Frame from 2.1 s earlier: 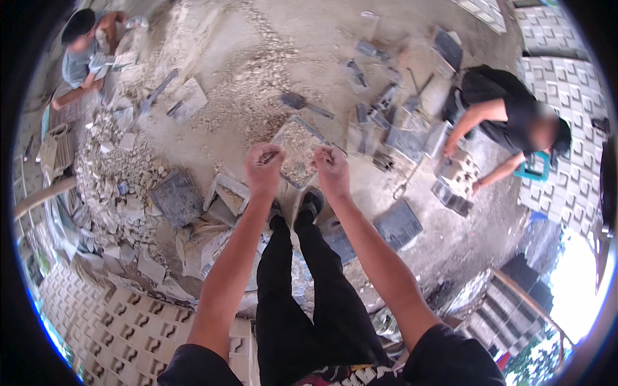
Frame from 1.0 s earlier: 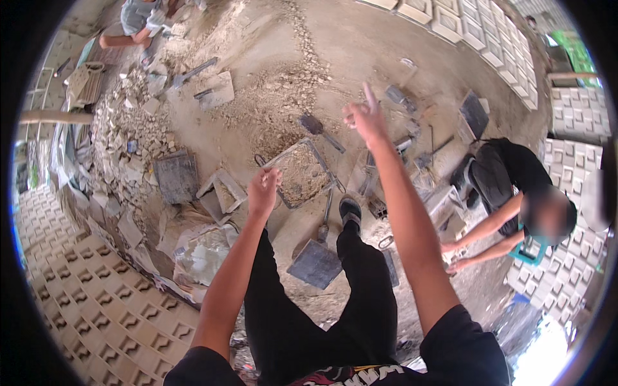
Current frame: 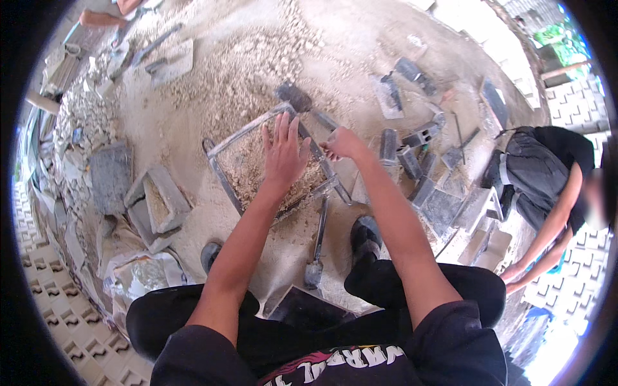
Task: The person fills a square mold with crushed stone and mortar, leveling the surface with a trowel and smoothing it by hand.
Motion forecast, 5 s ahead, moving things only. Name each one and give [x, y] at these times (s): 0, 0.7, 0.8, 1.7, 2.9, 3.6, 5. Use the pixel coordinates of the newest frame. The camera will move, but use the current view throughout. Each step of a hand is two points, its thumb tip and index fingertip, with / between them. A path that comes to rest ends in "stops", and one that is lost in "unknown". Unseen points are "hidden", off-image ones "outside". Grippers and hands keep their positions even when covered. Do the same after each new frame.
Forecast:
metal tamper with a long handle and block head: [320, 239] [320, 239] [320, 241] [353, 282] [264, 111] [274, 104] [319, 167]
left hand: [307, 139]/[294, 117] [294, 165]/[279, 140] [294, 159]/[280, 139] [259, 138]/[239, 132] [260, 157]/[229, 146] [257, 158]/[227, 146] [252, 157]/[227, 143]
right hand: [322, 145]/[329, 152] [312, 199]/[317, 195] [320, 199]/[326, 196] [317, 112]/[335, 138] [270, 87]/[274, 102] [267, 89]/[273, 105] [314, 126]/[316, 140]

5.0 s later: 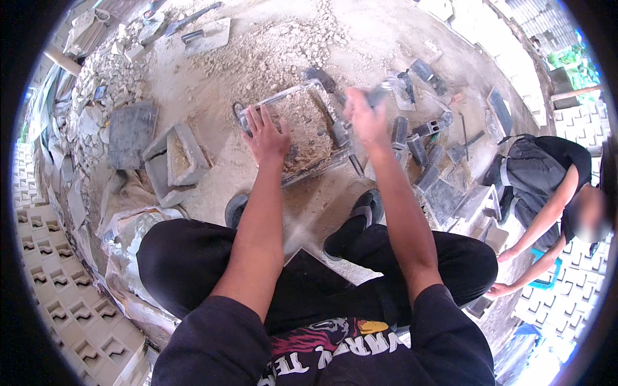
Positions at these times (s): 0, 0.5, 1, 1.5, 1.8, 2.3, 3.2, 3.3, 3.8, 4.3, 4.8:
metal tamper with a long handle and block head: [357, 112] [353, 120] [341, 116] [340, 124] [348, 129] [336, 137] [356, 132] [344, 132] [321, 149] [302, 152] [282, 159]
right hand: [348, 94]/[348, 106] [345, 97]/[346, 116] [341, 83]/[336, 110] [339, 81]/[339, 113] [346, 80]/[347, 119] [313, 92]/[318, 120] [345, 89]/[344, 103] [334, 96]/[337, 113] [314, 110]/[318, 134] [290, 120]/[296, 148] [264, 130]/[270, 154]

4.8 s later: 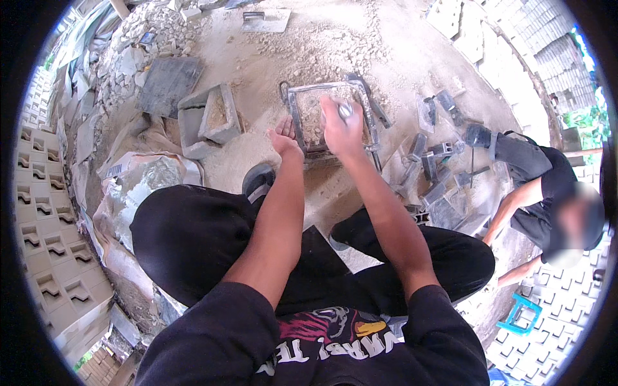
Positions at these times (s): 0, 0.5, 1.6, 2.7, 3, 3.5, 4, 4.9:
metal tamper with a long handle and block head: [334, 122] [354, 127] [384, 127] [356, 112] [356, 110] [356, 110] [361, 112] [349, 132]
left hand: [265, 128]/[285, 115] [303, 115]/[301, 111] [338, 117]/[340, 116] [310, 111]/[308, 104] [312, 112]/[309, 105] [314, 114]/[311, 107] [308, 117]/[306, 106] [281, 121]/[295, 113]
right hand: [326, 94]/[325, 116] [347, 100]/[349, 119] [375, 90]/[370, 105] [345, 88]/[349, 115] [337, 91]/[342, 113] [347, 89]/[346, 112] [355, 84]/[353, 100] [336, 102]/[336, 121]

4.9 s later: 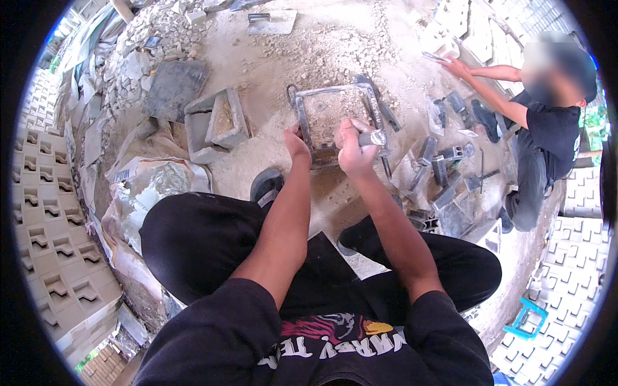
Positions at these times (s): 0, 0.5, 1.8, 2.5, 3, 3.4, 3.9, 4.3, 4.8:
metal tamper with a long handle and block head: [353, 141] [367, 132] [395, 115] [380, 105] [371, 96] [359, 82] [363, 82] [383, 101] [381, 101]
left hand: [286, 126]/[301, 118] [289, 120]/[296, 125] [307, 115]/[298, 114] unknown
right hand: [340, 110]/[341, 129] [354, 107]/[356, 123] [411, 80]/[401, 103] [384, 72]/[386, 98] [369, 70]/[371, 87] [360, 63]/[358, 76] [357, 64]/[358, 75] [383, 76]/[384, 94] [398, 77]/[390, 94]

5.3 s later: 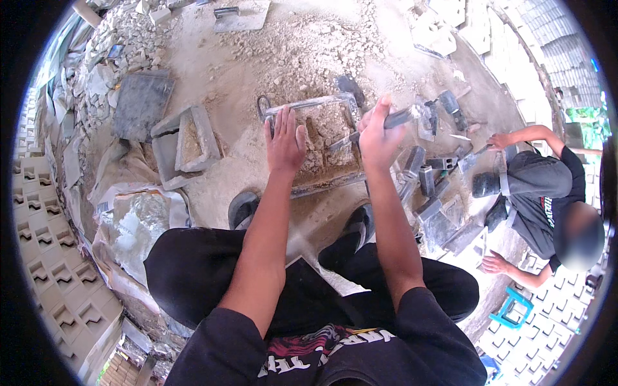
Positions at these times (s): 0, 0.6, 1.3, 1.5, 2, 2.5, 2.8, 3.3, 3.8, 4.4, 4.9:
metal tamper with a long handle and block head: [372, 129] [384, 139] [374, 144] [355, 135] [339, 98] [353, 83] [359, 89] [372, 90] [385, 91] [394, 121] [376, 118]
right hand: [389, 98]/[375, 116] [396, 108]/[390, 126] [374, 115]/[373, 139] [337, 128]/[348, 148] [328, 83]/[330, 102] [362, 54]/[347, 78] [372, 62]/[355, 84] [380, 64]/[367, 84] [389, 64]/[379, 85] [394, 92]/[379, 115] [374, 82]/[370, 109]

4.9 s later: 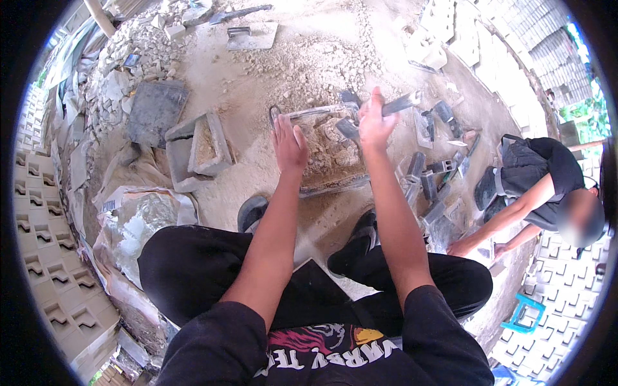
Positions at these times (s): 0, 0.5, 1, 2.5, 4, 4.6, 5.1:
metal tamper with a long handle and block head: [377, 113] [337, 100] [329, 85] [368, 92] [305, 111] [324, 122] [326, 146]
left hand: [297, 127]/[285, 115] [289, 126]/[282, 114] [268, 117]/[283, 109] [283, 115]/[291, 111] [270, 136]/[284, 132] [269, 135]/[285, 124] [270, 146]/[293, 137]
right hand: [373, 82]/[371, 105] [329, 73]/[325, 96] [314, 71]/[320, 84] [355, 78]/[363, 94] [308, 78]/[310, 105] [309, 89]/[311, 115] [320, 115]/[319, 138]

